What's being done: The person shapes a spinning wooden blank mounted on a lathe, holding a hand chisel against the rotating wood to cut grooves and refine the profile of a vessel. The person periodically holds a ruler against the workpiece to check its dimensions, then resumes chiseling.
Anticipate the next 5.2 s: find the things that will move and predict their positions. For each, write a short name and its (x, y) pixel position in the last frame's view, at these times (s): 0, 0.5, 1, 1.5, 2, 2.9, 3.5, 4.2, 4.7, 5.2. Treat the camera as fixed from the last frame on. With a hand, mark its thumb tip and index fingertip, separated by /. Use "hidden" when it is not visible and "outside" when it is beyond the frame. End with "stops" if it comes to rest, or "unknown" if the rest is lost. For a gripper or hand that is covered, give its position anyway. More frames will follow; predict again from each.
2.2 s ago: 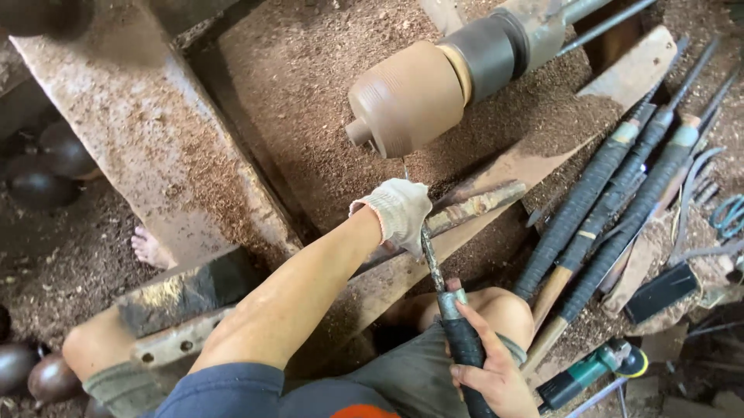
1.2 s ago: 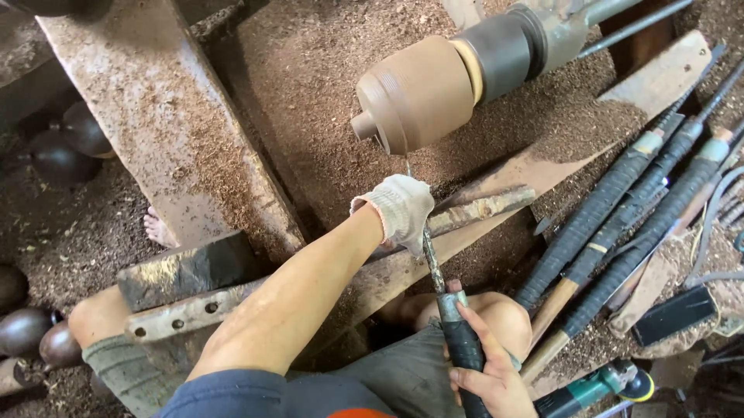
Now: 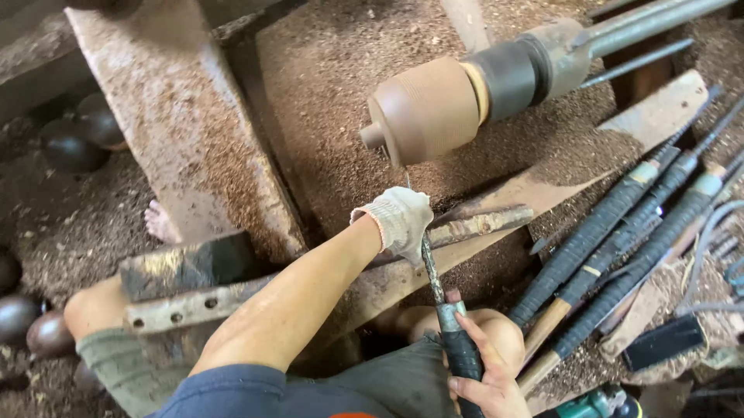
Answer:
long chisel with black wrapped handle: (448, 312) (431, 320) (441, 312) (449, 305) (452, 302) (455, 299) (451, 299) (464, 307) (457, 312) (454, 312)
left hand: (412, 265)/(401, 233) (410, 269)/(413, 234) (412, 263)/(405, 228) (415, 263)/(404, 225) (416, 261)/(404, 223) (415, 258)/(398, 227) (415, 260)/(398, 226) (429, 241)/(426, 224) (425, 245)/(421, 229) (425, 244)/(420, 229)
right hand: (454, 386)/(461, 317) (420, 395)/(442, 329) (442, 388)/(454, 317) (454, 381)/(459, 311) (458, 377)/(459, 313) (467, 372)/(461, 308) (462, 372)/(458, 310) (462, 382)/(468, 311) (454, 391)/(463, 321) (449, 389)/(461, 321)

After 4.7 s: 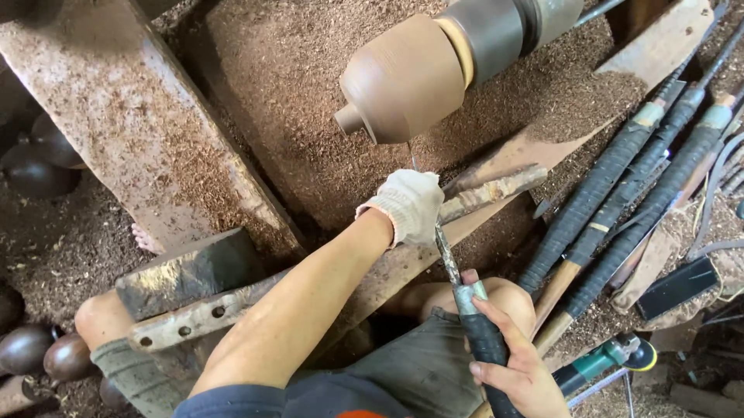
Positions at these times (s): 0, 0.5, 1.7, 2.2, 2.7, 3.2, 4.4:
long chisel with black wrapped handle: (466, 295) (464, 296) (482, 283) (469, 296) (470, 292) (473, 284) (429, 307)
left hand: (424, 231)/(418, 215) (425, 230)/(417, 215) (428, 234)/(418, 214) (422, 229)/(419, 214) (414, 228)/(412, 215) (413, 239)/(404, 221) (406, 235)/(408, 203)
right hand: (474, 374)/(474, 302) (468, 373)/(471, 302) (502, 355)/(491, 282) (478, 373)/(482, 302) (489, 370)/(485, 297) (502, 356)/(487, 290) (420, 385)/(448, 305)

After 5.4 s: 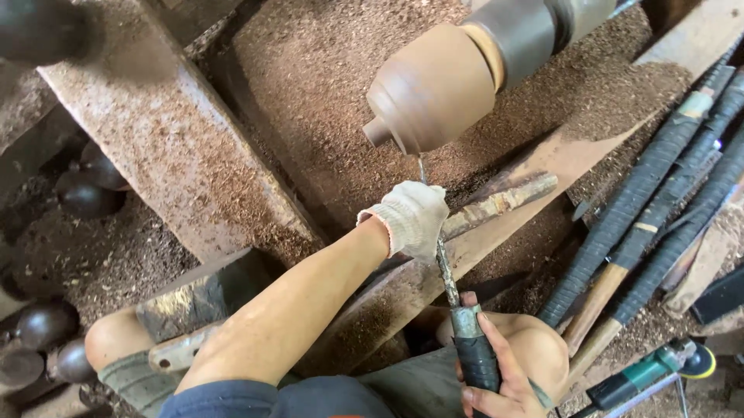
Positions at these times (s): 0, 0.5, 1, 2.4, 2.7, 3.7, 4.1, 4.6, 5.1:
long chisel with black wrapped handle: (463, 317) (474, 312) (478, 311) (463, 314) (471, 308) (478, 301) (480, 304) (470, 316) (447, 333)
left hand: (426, 241)/(422, 224) (427, 245)/(425, 225) (430, 249)/(425, 226) (427, 251)/(424, 222) (429, 248)/(426, 219) (431, 247)/(422, 214) (435, 252)/(426, 218) (430, 266)/(426, 228) (424, 276)/(430, 234)

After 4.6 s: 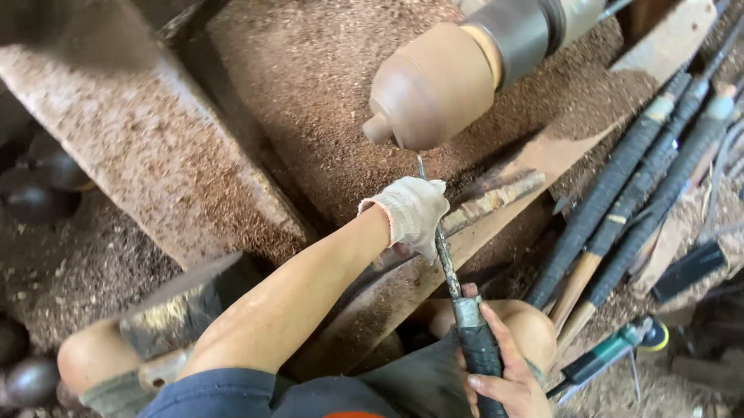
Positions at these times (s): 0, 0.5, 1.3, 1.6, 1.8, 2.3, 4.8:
long chisel with black wrapped handle: (465, 309) (444, 326) (459, 308) (463, 305) (467, 303) (470, 298) (486, 321)
left hand: (426, 261)/(420, 224) (420, 271)/(423, 230) (422, 256)/(415, 219) (426, 254)/(415, 219) (424, 254)/(413, 220) (423, 253)/(410, 221) (438, 236)/(457, 203)
right hand: (473, 385)/(482, 305) (435, 401)/(464, 327) (468, 385)/(475, 305) (477, 382)/(482, 300) (484, 378)/(484, 297) (495, 373)/(486, 294) unknown

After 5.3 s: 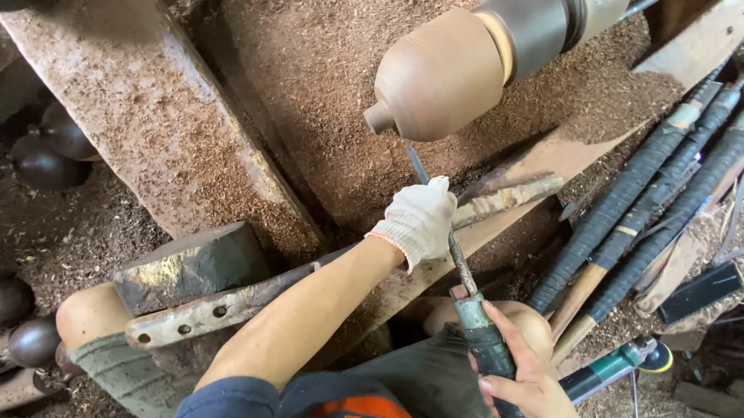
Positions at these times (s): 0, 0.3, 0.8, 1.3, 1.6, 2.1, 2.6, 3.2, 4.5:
long chisel with black wrapped handle: (470, 309) (463, 309) (449, 314) (446, 312) (452, 313) (447, 309) (512, 368) hidden (407, 346)
wooden tool rest bar with holes: (351, 257) (351, 257) (351, 257) (351, 257) (351, 257) (351, 257) (356, 275) (363, 221) (373, 199)
thick dark wooden support block: (192, 278) (192, 278) (192, 278) (192, 278) (192, 278) (192, 278) (192, 278) (205, 159) (225, 90)
left hand: (442, 235)/(439, 205) (441, 234)/(441, 210) (442, 236)/(445, 215) (433, 233)/(436, 214) (428, 236)/(427, 216) (435, 231)/(436, 213) (355, 280)/(381, 217) (307, 225)/(310, 212) (427, 218)/(471, 222)
right hand: (482, 386)/(484, 303) (465, 388)/(476, 307) (438, 393)/(459, 316) (440, 391)/(460, 315) (454, 390)/(466, 316) (442, 393)/(456, 317) (528, 413)/(528, 386) (471, 277)/(448, 264) outside/(410, 382)

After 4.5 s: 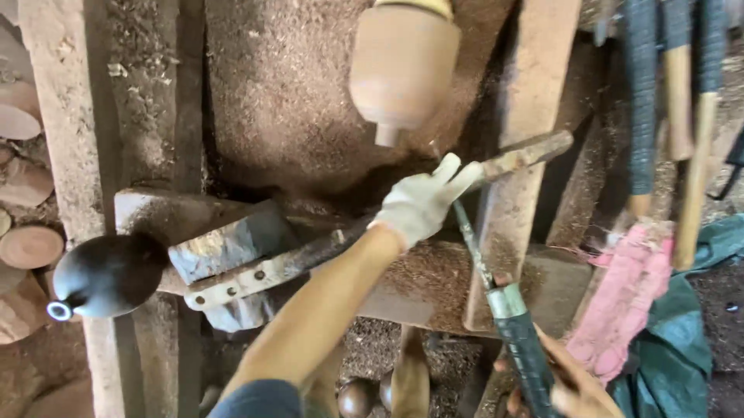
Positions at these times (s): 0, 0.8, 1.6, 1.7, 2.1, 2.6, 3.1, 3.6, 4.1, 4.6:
long chisel with black wrapped handle: (505, 301) (480, 288) (493, 280) (494, 279) (496, 278) (502, 271) (482, 286) (472, 293) (486, 286) (501, 277)
thick dark wooden support block: (235, 258) (245, 247) stops
left hand: (433, 201)/(473, 174) (437, 202)/(444, 188) (439, 204)/(444, 179) (438, 204)/(443, 180) (435, 205)/(439, 185) (437, 202)/(440, 183) (434, 207)/(441, 183) (427, 208)/(434, 198) (427, 213)/(432, 197) (435, 208)/(439, 184)
right hand: (548, 389)/(529, 327) (485, 383)/(500, 304) (510, 363)/(511, 289) (512, 362)/(511, 287) (518, 361)/(512, 283) (532, 354)/(519, 278) (495, 378)/(497, 299) (479, 381)/(489, 306) (511, 375)/(500, 294) (532, 358)/(512, 284)

